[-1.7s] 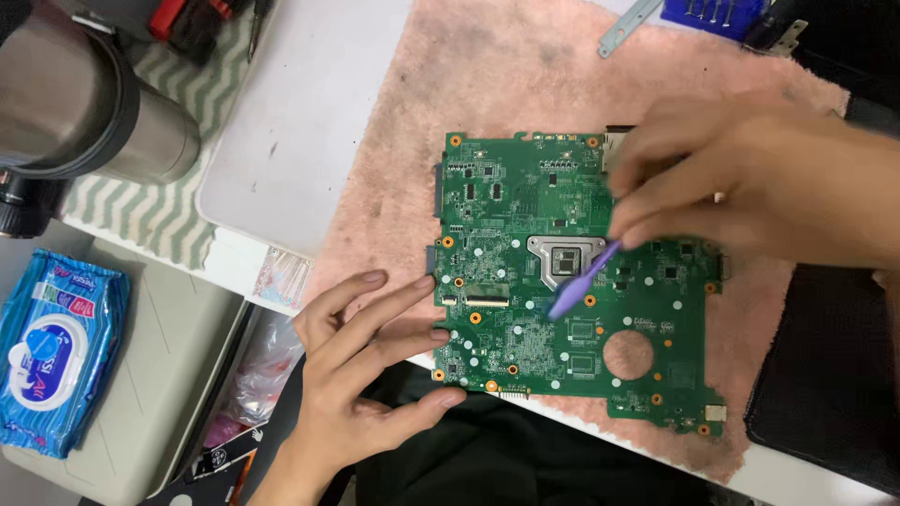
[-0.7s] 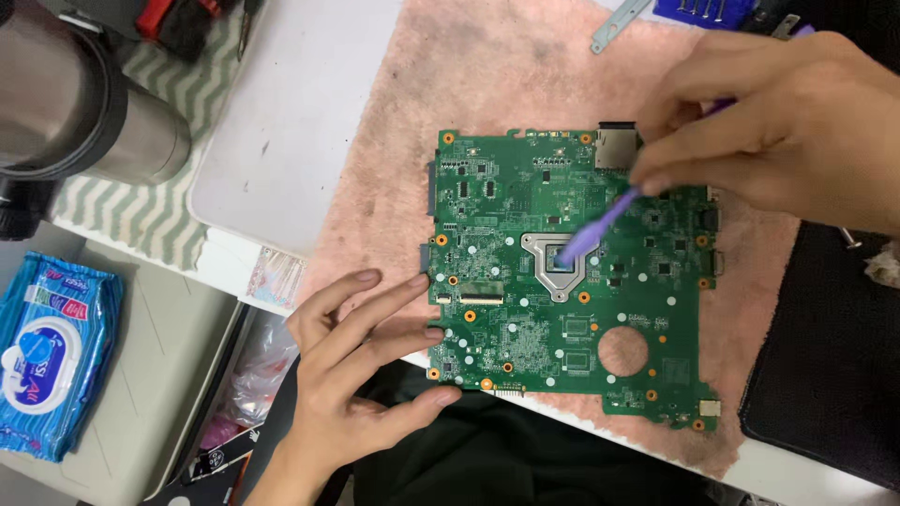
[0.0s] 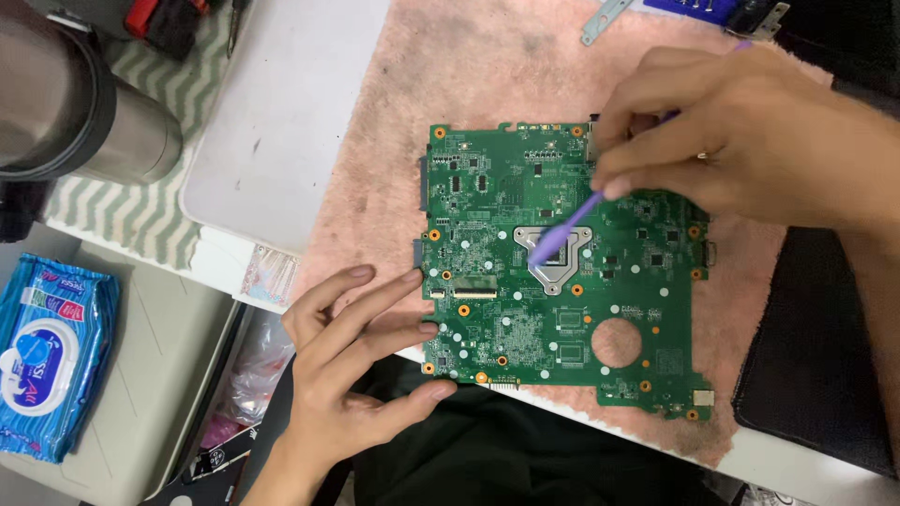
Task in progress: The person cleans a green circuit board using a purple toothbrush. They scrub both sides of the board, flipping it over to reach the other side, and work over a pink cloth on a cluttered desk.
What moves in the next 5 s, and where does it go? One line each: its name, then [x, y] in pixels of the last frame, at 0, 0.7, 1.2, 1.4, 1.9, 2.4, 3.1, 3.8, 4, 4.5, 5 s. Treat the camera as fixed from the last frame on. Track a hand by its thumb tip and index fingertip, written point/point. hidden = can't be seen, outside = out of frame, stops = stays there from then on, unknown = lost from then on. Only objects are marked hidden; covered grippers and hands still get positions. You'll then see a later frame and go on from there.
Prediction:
green circuit board: [562, 261] [564, 266] [556, 272] [561, 270] [566, 263] [567, 264] [563, 280] [569, 281] [564, 272] [561, 256] [559, 255]
purple toothbrush: [627, 163] [615, 174] [612, 122] [641, 131] [598, 144] [628, 94] [645, 120] [659, 166] [670, 139] [688, 182] [687, 174]
right hand: [605, 184]/[595, 192] [593, 192]/[574, 183] [587, 123]/[593, 116] [617, 136]/[615, 125] [567, 157]/[558, 150] [605, 96]/[602, 88] [608, 120]/[610, 125] [623, 163]/[623, 152] [636, 136]/[643, 130] [655, 189]/[654, 177] [655, 173]/[659, 161]

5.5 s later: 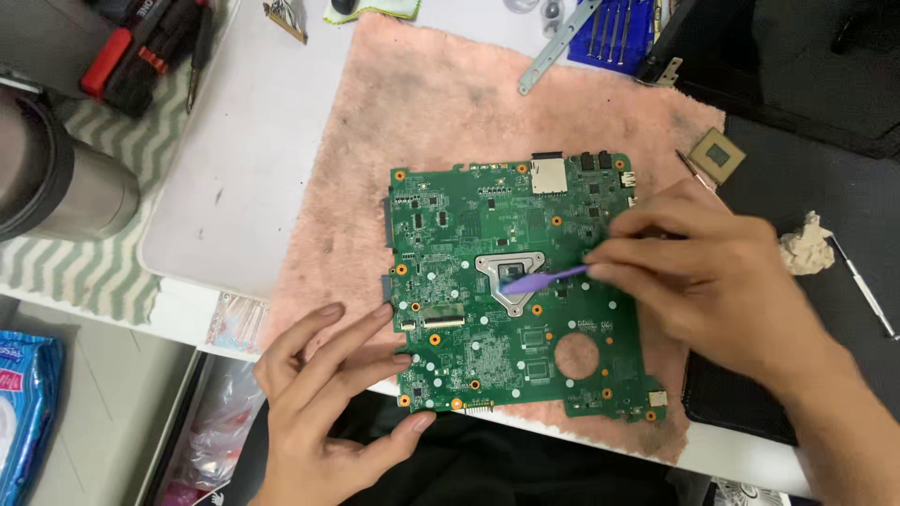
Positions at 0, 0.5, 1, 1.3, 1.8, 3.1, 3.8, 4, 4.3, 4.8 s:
purple toothbrush: [613, 263] [623, 272] [633, 330] [615, 348] [648, 325] [699, 354] [730, 357] [754, 343] [759, 329] [718, 330]
left hand: [432, 407]/[406, 362] [430, 407]/[404, 363] [433, 409]/[403, 364] [432, 408]/[402, 362] [433, 406]/[404, 363] [428, 403]/[394, 365] [468, 418]/[427, 243] [449, 419]/[451, 206] [440, 413]/[440, 195] [441, 440]/[441, 200]
right hand: [592, 269]/[587, 262] [602, 278]/[607, 271] [610, 343]/[599, 333] [584, 367]/[571, 354] [626, 327]/[614, 319] [686, 360]/[662, 350] [715, 373]/[686, 370] [728, 360]/[714, 347] [733, 342]/[715, 333] [705, 342]/[681, 332]

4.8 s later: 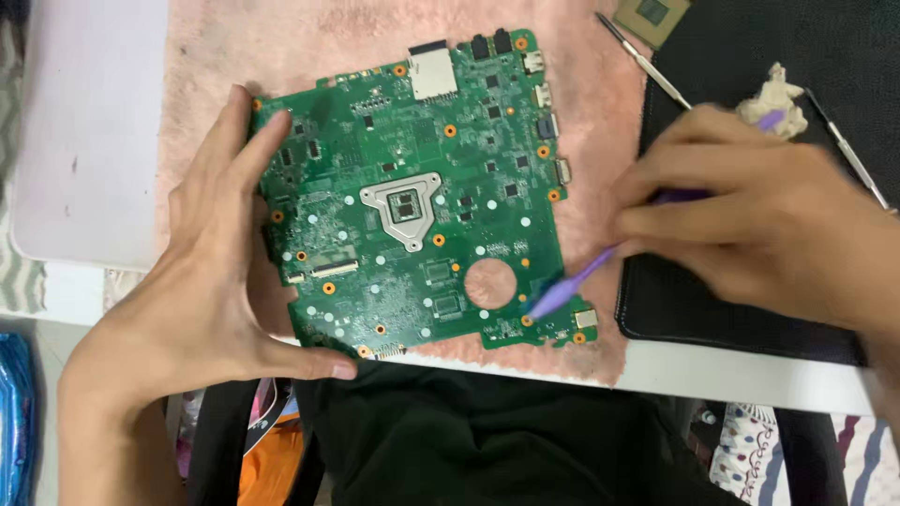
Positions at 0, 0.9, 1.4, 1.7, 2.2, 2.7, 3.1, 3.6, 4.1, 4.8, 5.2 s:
purple toothbrush: [647, 225] [553, 195] [569, 112] [588, 98] [540, 91] [493, 29] [478, 13] outside [576, 59] [641, 105] [650, 98]
left hand: [353, 384]/[280, 116] [210, 162]/[194, 93] [229, 153]/[227, 113] [239, 155]/[224, 102] [253, 164]/[228, 106] [255, 168]/[229, 107] [254, 167]/[228, 107] [266, 169]/[241, 113] [268, 166]/[248, 119] [462, 367]/[435, 77] [451, 363]/[454, 60]
right hand: [631, 240]/[607, 233] [534, 219]/[517, 216] [541, 125]/[533, 127] [557, 109]/[552, 100] [525, 105]/[499, 114] [461, 51]/[453, 41] [441, 32]/[441, 19] outside [541, 86]/[534, 72] [613, 119]/[591, 109] [621, 109]/[606, 106]

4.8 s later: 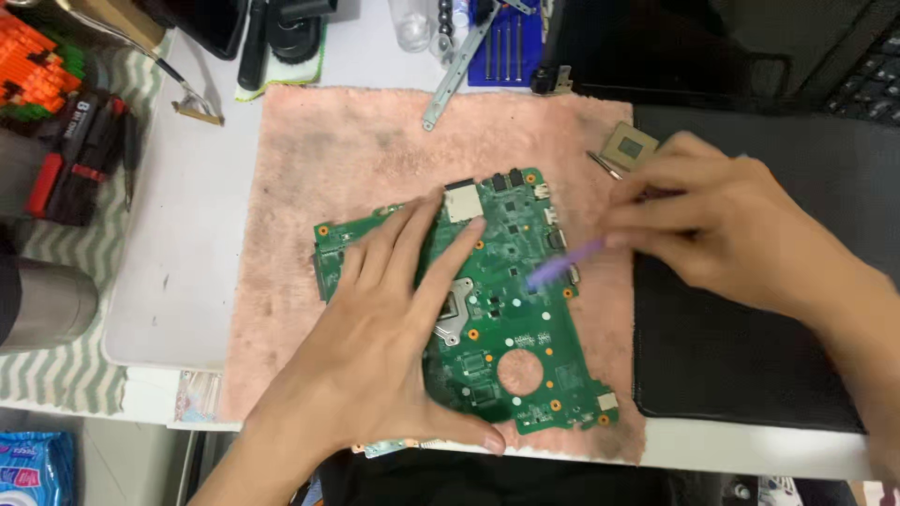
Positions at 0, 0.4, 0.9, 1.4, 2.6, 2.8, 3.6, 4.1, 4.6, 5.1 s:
green circuit board: [453, 312] [453, 312] [451, 311] [452, 312] [393, 457] [380, 477] [353, 475] [331, 472] [320, 461] [322, 449]
purple toothbrush: [633, 228] [639, 221] [652, 184] [697, 205] [578, 258] [489, 356] [510, 241] [454, 419] [503, 217] [483, 290]
left hand: [504, 455]/[475, 220] [489, 450]/[487, 205] [490, 451]/[498, 204] [538, 336]/[467, 141] [486, 315]/[391, 357] [469, 346]/[446, 340] [435, 337]/[342, 372] [407, 332]/[325, 374] [389, 308]/[283, 348] [387, 298]/[281, 335]
right hand: [612, 238]/[593, 230] [617, 229]/[605, 226] [629, 202]/[616, 194] [668, 219]/[659, 211] [560, 266]/[537, 297] [490, 388]/[470, 414] [504, 249]/[484, 286] [431, 439]/[469, 448] [493, 273]/[479, 175] [475, 330]/[453, 349]

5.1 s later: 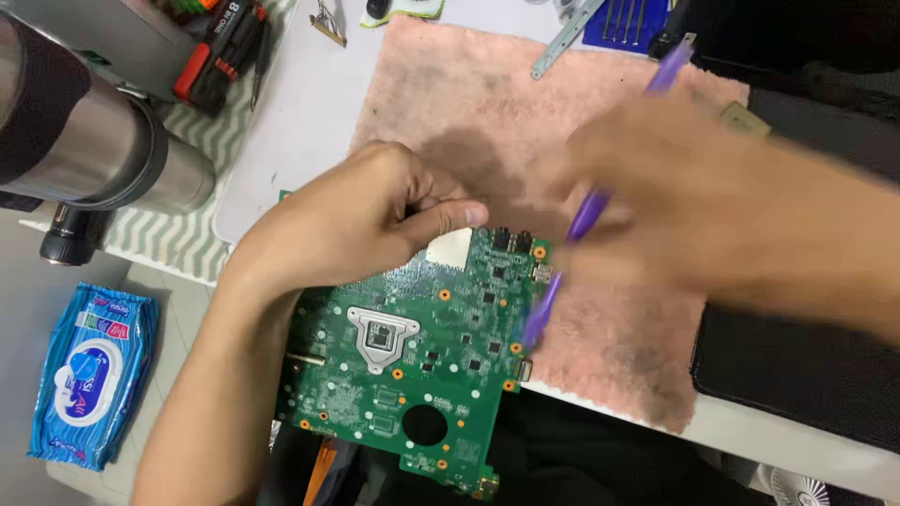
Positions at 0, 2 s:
green circuit board: [397, 342] [559, 0]
purple toothbrush: [593, 211] outside
left hand: [486, 216]/[392, 225] outside
right hand: [574, 250]/[554, 259] outside

